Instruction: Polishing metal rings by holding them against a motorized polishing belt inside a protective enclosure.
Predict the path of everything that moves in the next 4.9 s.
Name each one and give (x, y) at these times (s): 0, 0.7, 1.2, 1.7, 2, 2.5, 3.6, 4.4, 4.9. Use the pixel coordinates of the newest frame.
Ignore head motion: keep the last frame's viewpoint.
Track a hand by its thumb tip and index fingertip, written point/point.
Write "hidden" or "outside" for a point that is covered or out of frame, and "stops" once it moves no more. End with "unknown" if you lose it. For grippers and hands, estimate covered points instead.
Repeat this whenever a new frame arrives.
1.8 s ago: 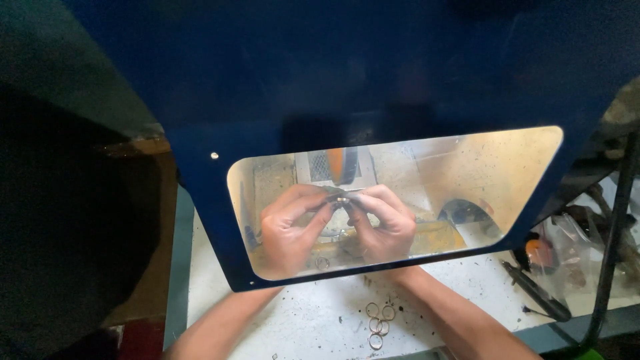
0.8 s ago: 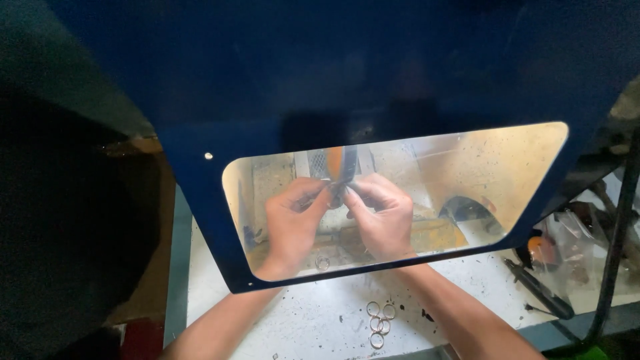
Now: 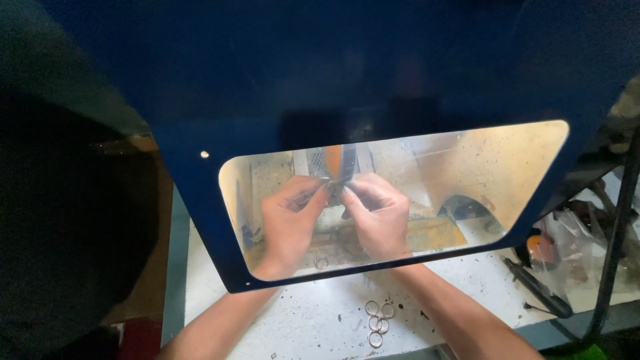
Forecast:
metal ring: (333, 183) (333, 190) (337, 197) (336, 198) (336, 198) (335, 184) (333, 183) (332, 183) (337, 195)
left hand: (332, 188)/(331, 182) (330, 195)/(329, 189) (332, 201)/(328, 196) (332, 202)/(328, 195) (330, 201)/(325, 191) (327, 187)/(310, 175) (328, 188)/(310, 176) (326, 190)/(309, 181) (335, 197)/(319, 189)
right hand: (337, 188)/(334, 181) (336, 195)/(338, 183) (336, 198)/(341, 187) (339, 200)/(340, 192) (335, 199)/(339, 191) (337, 186)/(336, 182) (333, 187)/(333, 180) (332, 190)/(331, 183) (337, 195)/(338, 192)

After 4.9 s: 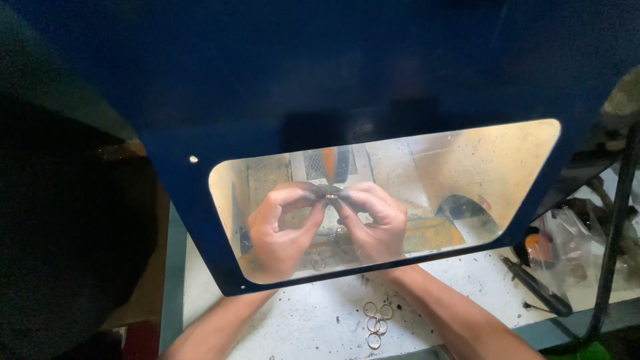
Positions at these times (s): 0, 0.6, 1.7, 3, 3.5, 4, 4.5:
metal ring: (331, 196) (331, 188) (331, 184) (327, 195) (327, 186) stops
green polishing compound block: (329, 189) (331, 198) (331, 197) (327, 210) (326, 208) (326, 204) (325, 201)
left hand: (329, 198)/(312, 191) (326, 197)/(308, 184) (325, 192)/(307, 180) (320, 200)/(306, 188) (320, 190)/(305, 180) (319, 186)/(302, 181) (316, 192)/(303, 185)
right hand: (331, 196)/(332, 194) (332, 193)/(330, 188) (333, 190)/(331, 184) (324, 198)/(326, 191) (331, 190)/(325, 187) stops

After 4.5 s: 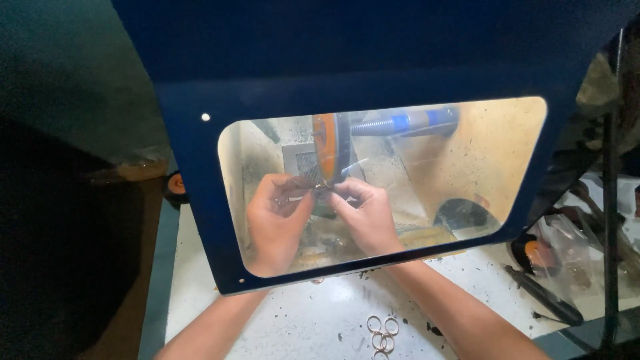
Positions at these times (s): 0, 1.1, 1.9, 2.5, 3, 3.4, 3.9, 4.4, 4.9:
metal ring: (322, 187) (311, 185) (315, 191) (331, 201) (331, 197) (329, 190) (327, 192) (327, 192) (323, 188)
green polishing compound block: (323, 207) (325, 198) (340, 212) stops
left hand: (314, 193)/(301, 186) (308, 193)/(301, 183) (314, 200)/(304, 188) (327, 209)/(317, 191) (327, 202)/(324, 192) (324, 194)/(325, 191) (323, 187)/(324, 184) (324, 185)/(322, 182) (320, 186)/(318, 182)
right hand: (322, 194)/(323, 189) (328, 202)/(339, 185) (343, 219)/(336, 211) (332, 205)/(330, 200) (337, 202)/(334, 193) (334, 196)/(328, 192) (331, 187)/(329, 186) (331, 187)/(329, 185) (323, 189)/(323, 188)

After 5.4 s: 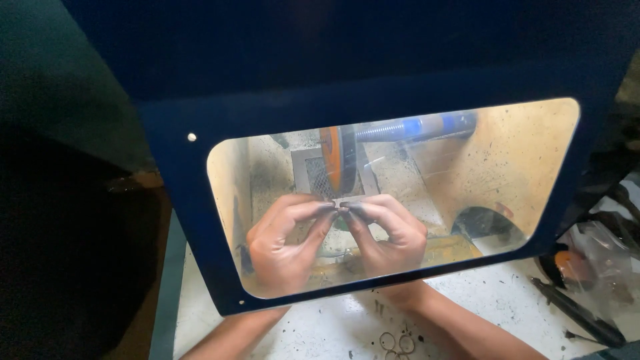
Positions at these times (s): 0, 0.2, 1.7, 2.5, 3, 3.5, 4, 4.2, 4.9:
left hand: (336, 215)/(331, 206) (336, 215)/(329, 201) (335, 203)/(315, 202) (335, 194)/(310, 195) (337, 198)/(313, 199) (333, 199)/(311, 199) (332, 204)/(308, 203) (339, 213)/(320, 202) (333, 206)/(334, 200)
right hand: (345, 213)/(343, 202) (344, 213)/(345, 200) (341, 202)/(335, 197) (337, 211)/(339, 199) (335, 204)/(342, 196) (331, 204)/(337, 198) (334, 206)/(337, 201) (341, 205)/(341, 202) (330, 218)/(336, 211)

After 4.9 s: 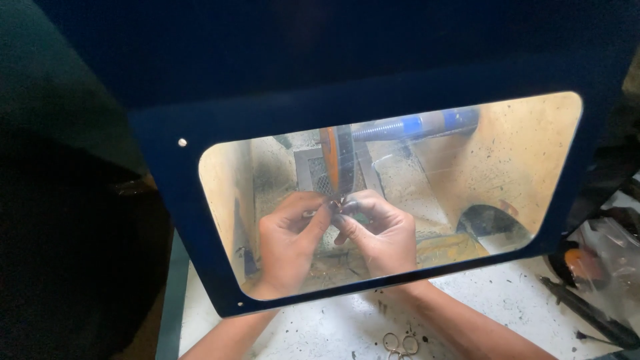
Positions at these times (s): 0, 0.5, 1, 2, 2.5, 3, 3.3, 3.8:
metal ring: (337, 204) (337, 202) (337, 202) (336, 202) (335, 202) (333, 203) (348, 236) (373, 323)
left hand: (331, 205)/(332, 199) (334, 196)/(344, 196) (334, 196)/(341, 198) (336, 199)/(342, 193) (335, 199)/(341, 194) (332, 196)/(341, 194) (308, 200)/(320, 196) (315, 198)/(328, 207)
right hand: (328, 217)/(334, 210) (331, 207)/(334, 199) (328, 208)/(331, 198) (332, 206)/(331, 197) (326, 208)/(330, 199) (333, 201)/(334, 198) (343, 238)/(342, 236) (341, 278)/(333, 279)

